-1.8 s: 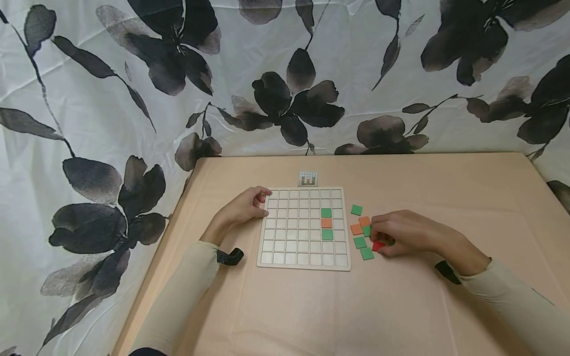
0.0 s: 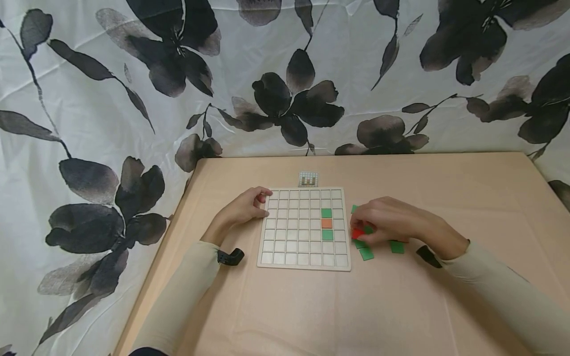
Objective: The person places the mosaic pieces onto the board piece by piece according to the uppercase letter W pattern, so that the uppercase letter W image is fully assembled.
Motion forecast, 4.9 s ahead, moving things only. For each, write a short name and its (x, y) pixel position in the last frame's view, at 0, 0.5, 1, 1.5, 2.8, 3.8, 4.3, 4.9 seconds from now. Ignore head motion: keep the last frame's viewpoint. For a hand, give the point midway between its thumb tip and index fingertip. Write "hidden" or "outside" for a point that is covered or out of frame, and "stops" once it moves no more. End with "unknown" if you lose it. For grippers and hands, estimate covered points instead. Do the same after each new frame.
red quarter-circle tile: (357, 233) (350, 234) (343, 235) (336, 239) (326, 247) stops
right hand: (357, 236) (349, 237) (343, 237) (333, 242) (326, 248) (340, 232) (359, 220) (355, 214)

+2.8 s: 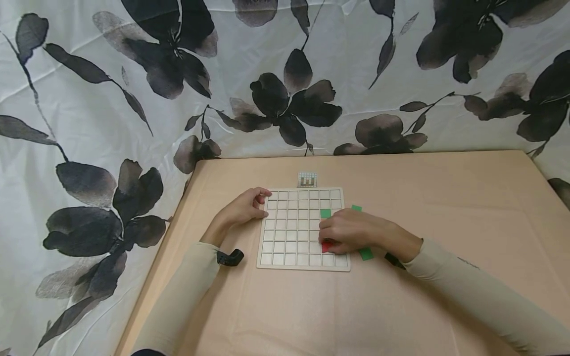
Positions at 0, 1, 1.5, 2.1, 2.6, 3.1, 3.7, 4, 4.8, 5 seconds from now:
green square tile: (356, 209) (356, 209) (356, 209) (356, 210) (357, 208) (358, 211) (360, 212) (359, 211) (350, 213) (346, 215)
right hand: (326, 247) (339, 231) (358, 219) (355, 213) (355, 212) (359, 215) (358, 215) (358, 214) (348, 217) (344, 218)

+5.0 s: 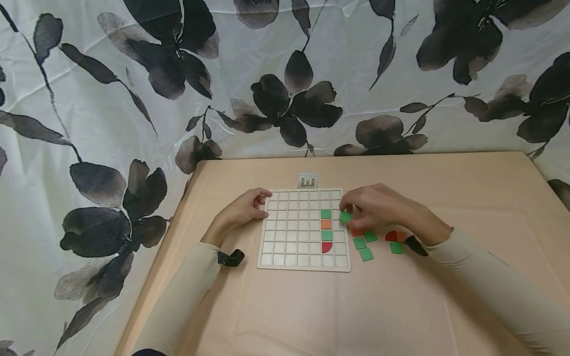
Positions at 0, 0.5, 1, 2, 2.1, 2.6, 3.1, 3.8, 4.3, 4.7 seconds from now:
green square tile: (346, 217) (336, 223) (327, 233) (317, 243) (316, 244) stops
right hand: (344, 220) (334, 226) (326, 233) (317, 245) (316, 245) (315, 247) (315, 249) (320, 243) (336, 231) (348, 226)

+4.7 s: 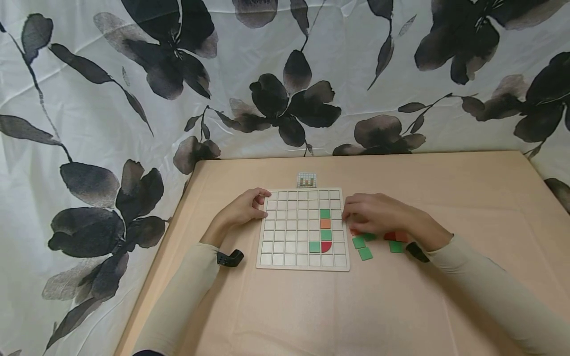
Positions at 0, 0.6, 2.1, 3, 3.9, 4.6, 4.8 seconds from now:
orange square tile: (354, 232) (355, 229) (353, 226) (350, 220) (333, 226) (322, 230) (319, 230)
right hand: (347, 226) (353, 232) (354, 228) (350, 223) (333, 229) (321, 231) (320, 231)

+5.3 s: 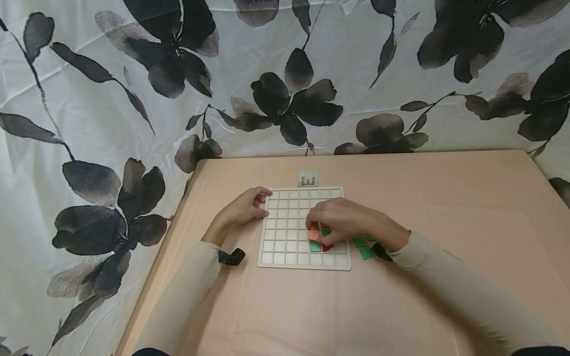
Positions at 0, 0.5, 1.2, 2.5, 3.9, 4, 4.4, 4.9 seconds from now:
orange square tile: (313, 234) (308, 242) (302, 246) stops
right hand: (313, 237) (310, 243) (306, 246) (319, 236) (359, 240) stops

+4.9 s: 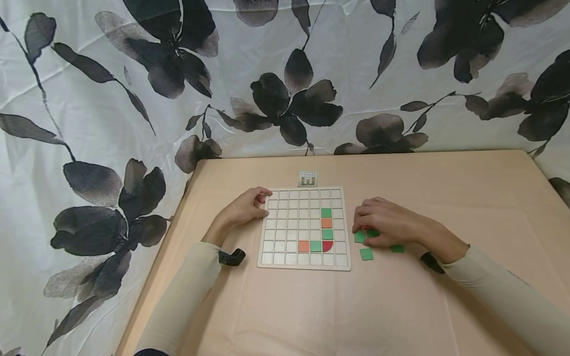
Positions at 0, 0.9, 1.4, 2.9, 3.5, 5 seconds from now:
green square tile: (360, 237) (360, 237) (359, 230) (330, 225) (319, 225) (304, 234)
right hand: (359, 239) (359, 239) (358, 231) (329, 225) (318, 226) (302, 236)

